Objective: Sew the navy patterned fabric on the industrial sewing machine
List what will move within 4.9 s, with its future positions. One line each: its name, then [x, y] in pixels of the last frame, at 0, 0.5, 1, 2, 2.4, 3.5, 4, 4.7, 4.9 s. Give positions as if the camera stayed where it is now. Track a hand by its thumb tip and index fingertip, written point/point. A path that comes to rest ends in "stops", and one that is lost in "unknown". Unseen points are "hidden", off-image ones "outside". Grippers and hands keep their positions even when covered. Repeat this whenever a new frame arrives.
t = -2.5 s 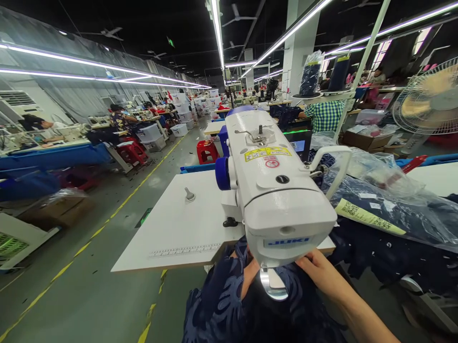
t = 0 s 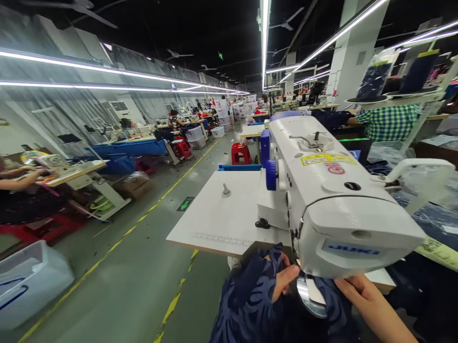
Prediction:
navy patterned fabric garment: [279, 307] [252, 300] [268, 328] outside [276, 318] hidden hidden [285, 303] [284, 302]

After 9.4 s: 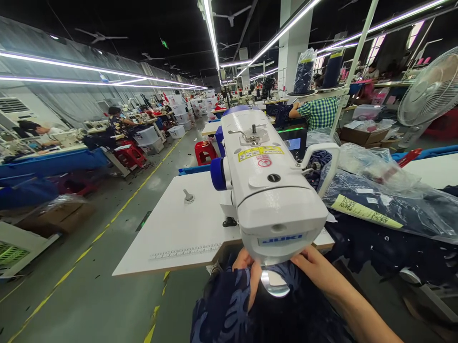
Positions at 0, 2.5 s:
left hand: [260, 254]/[263, 238] [252, 254]/[252, 256]
right hand: [288, 253]/[285, 252] [284, 255]/[276, 247]

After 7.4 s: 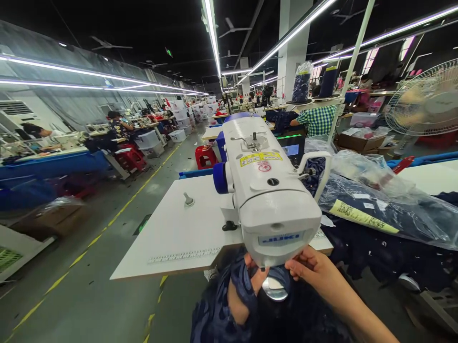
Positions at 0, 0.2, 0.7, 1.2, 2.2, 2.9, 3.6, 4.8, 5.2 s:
navy patterned fabric garment: [254, 310] [253, 313] [250, 317] [250, 319] [254, 311] [254, 314] [252, 316] [245, 315] [246, 317]
right hand: [287, 262]/[286, 262] [286, 262]/[283, 262] [291, 267]/[287, 269] [283, 264]/[275, 263] [290, 258]/[286, 255] [292, 259]/[290, 258] [292, 260]/[288, 259] [284, 259]/[276, 246] [284, 257]/[277, 241]

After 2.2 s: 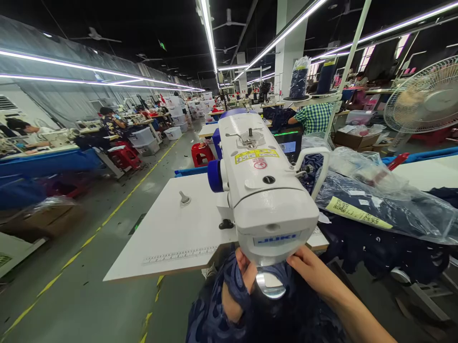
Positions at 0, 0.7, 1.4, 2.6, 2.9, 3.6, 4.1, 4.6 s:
navy patterned fabric garment: [250, 310] [250, 313] [248, 315] [241, 314] [242, 316] [252, 341] outside outside
right hand: [287, 255]/[282, 253] [289, 257]/[286, 256] [288, 257]/[284, 257] [280, 257]/[273, 243] [280, 255]/[273, 239] [307, 280]/[312, 287] [323, 295]/[317, 291] [306, 342]/outside

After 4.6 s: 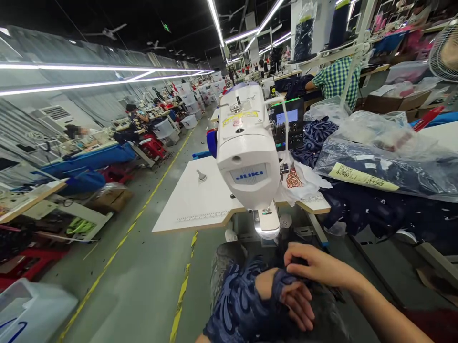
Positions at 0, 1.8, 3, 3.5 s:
navy patterned fabric garment: [247, 305] hidden [244, 250] [244, 253]
right hand: [289, 266]/[288, 269] [286, 177]/[286, 175] [274, 214]/[273, 218] [273, 215]/[273, 219]

